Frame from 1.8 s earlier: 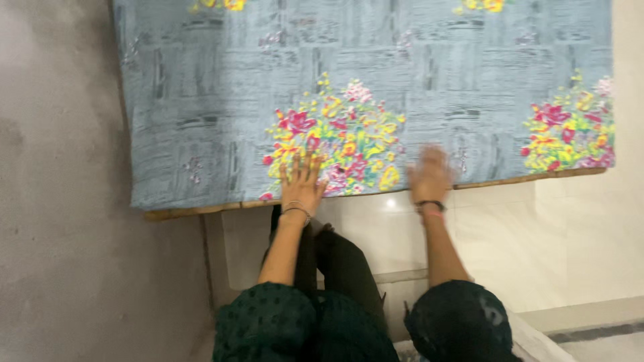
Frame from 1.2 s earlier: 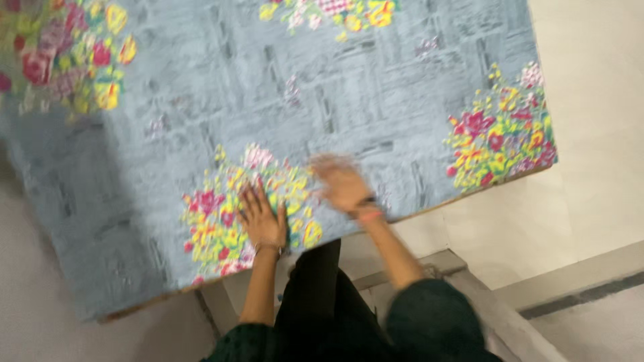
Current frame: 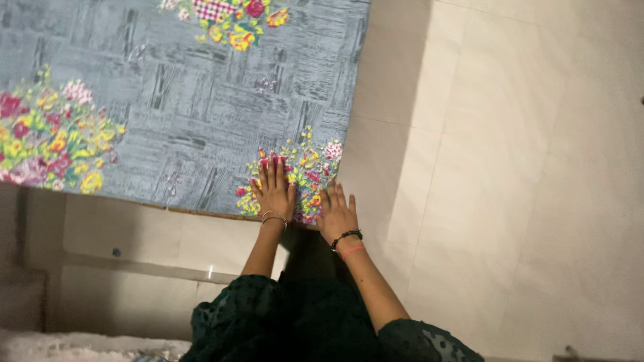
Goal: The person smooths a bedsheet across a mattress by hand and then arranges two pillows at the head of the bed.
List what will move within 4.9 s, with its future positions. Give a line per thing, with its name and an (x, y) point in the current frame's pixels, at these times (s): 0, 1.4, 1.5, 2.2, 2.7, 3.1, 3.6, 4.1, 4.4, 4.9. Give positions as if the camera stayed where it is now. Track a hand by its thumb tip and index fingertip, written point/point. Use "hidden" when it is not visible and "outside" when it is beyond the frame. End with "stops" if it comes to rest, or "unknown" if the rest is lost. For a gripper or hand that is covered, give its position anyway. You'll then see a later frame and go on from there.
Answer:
left hand: (296, 186)/(285, 163) (312, 24)/(291, 13) (314, 5)/outside outside outside outside outside outside outside outside
right hand: (319, 220)/(321, 190) outside outside outside outside outside outside outside outside outside

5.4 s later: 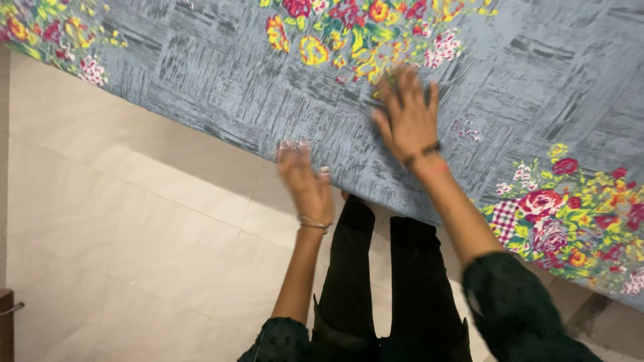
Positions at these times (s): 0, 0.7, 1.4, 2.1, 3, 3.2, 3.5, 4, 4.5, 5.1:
left hand: (325, 170)/(304, 145) (447, 135)/(443, 112) (635, 59)/(635, 33) outside outside outside outside outside outside outside
right hand: (365, 129)/(368, 94) (576, 67)/(609, 33) outside outside outside unknown

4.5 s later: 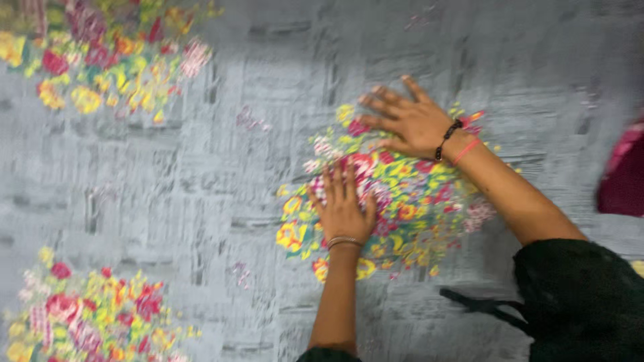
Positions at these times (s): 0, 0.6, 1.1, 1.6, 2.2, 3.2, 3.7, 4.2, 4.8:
left hand: (370, 193)/(347, 161) (370, 196)/(348, 169) (367, 201)/(343, 169) (268, 312)/(245, 289) (259, 316)/(238, 294) outside outside outside outside
right hand: (398, 125)/(388, 95) (306, 153)/(284, 127) unknown

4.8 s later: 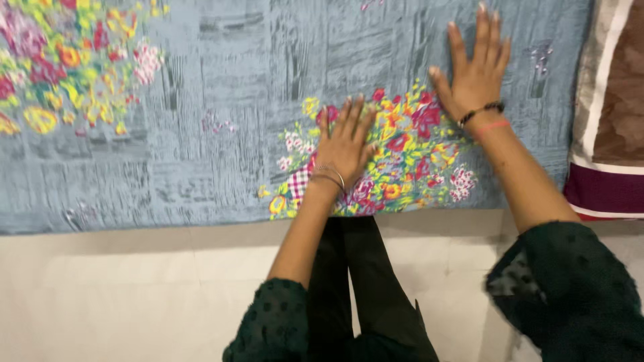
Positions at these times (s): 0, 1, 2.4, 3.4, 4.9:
left hand: (374, 144)/(371, 108) (445, 28)/outside outside outside outside
right hand: (420, 89)/(439, 45) outside outside outside outside

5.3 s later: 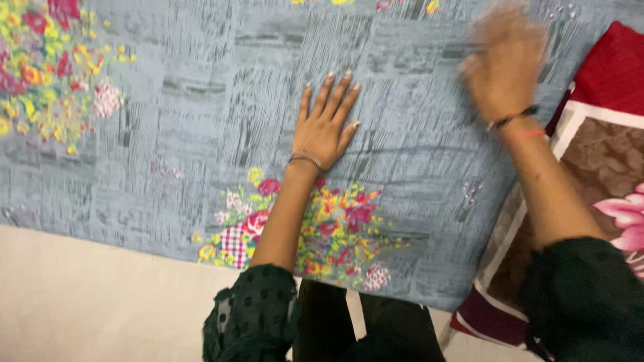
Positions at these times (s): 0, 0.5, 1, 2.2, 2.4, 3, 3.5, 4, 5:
blue-grey floral bedsheet: (277, 131) (277, 131) (277, 131) (285, 225) (285, 225) (265, 202) (244, 202) (228, 261) (221, 37)
left hand: (359, 123)/(357, 82) (332, 227)/(329, 196) (315, 277)/(292, 260) (343, 266)/(338, 261) (348, 264)/(343, 255) (351, 265)/(349, 270) (399, 294)/(386, 284) outside/(435, 344) (628, 288)/outside
right hand: (468, 61)/(477, 27) (395, 204)/(398, 182) (358, 299)/(344, 280) (444, 285)/(432, 277) (449, 284)/(439, 273) (441, 282)/(436, 274) (423, 323)/(424, 317) outside/(572, 358) outside

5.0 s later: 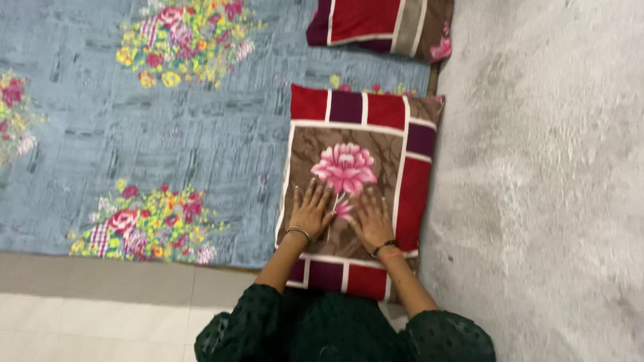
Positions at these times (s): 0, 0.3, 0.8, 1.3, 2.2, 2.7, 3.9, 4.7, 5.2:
left hand: (335, 212)/(331, 183) (329, 185)/(331, 158) (345, 119)/(338, 94) (344, 112)/(336, 86) (305, 240)/(279, 222) (273, 262)/(271, 268) (319, 294)/(335, 275) (349, 317)/(370, 288) (347, 267)/(344, 239)
right hand: (348, 217)/(355, 191) (388, 170)/(397, 149) (387, 118)/(394, 99) (406, 105)/(418, 94) (387, 262)/(402, 242) (402, 302)/(416, 286) (408, 297)/(411, 292) (409, 296)/(418, 290) (382, 270)/(400, 250)

